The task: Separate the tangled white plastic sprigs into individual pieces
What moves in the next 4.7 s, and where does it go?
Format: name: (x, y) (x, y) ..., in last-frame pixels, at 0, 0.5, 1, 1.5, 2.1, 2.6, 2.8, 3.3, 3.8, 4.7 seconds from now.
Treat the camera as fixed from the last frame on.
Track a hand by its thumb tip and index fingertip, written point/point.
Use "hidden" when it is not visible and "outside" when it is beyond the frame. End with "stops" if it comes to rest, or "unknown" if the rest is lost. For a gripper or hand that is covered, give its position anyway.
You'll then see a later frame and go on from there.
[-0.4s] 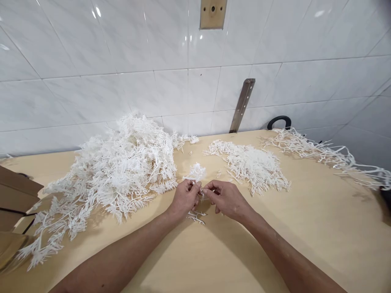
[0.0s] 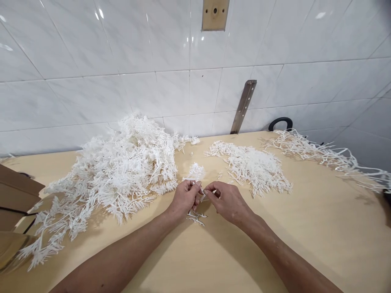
white plastic sprig: (195, 175) (196, 176) (193, 176) (192, 172) (192, 174) (195, 174) (195, 174) (207, 182) stops
left hand: (204, 181)/(201, 191) (208, 184)/(201, 192) (204, 183)/(199, 191) (204, 181)/(200, 189) (202, 180)/(198, 188) (203, 183)/(201, 190) (203, 183)/(201, 191) (215, 198)/(209, 199) (208, 183)/(203, 193) (212, 187)/(201, 195)
right hand: (206, 190)/(205, 196) (208, 190)/(208, 196) (226, 181)/(227, 184) (211, 184)/(210, 183) (203, 194)/(203, 200) (230, 177)/(232, 178) (220, 189)/(219, 194) (221, 176)/(219, 172) (213, 182)/(215, 184) (217, 180)/(215, 184)

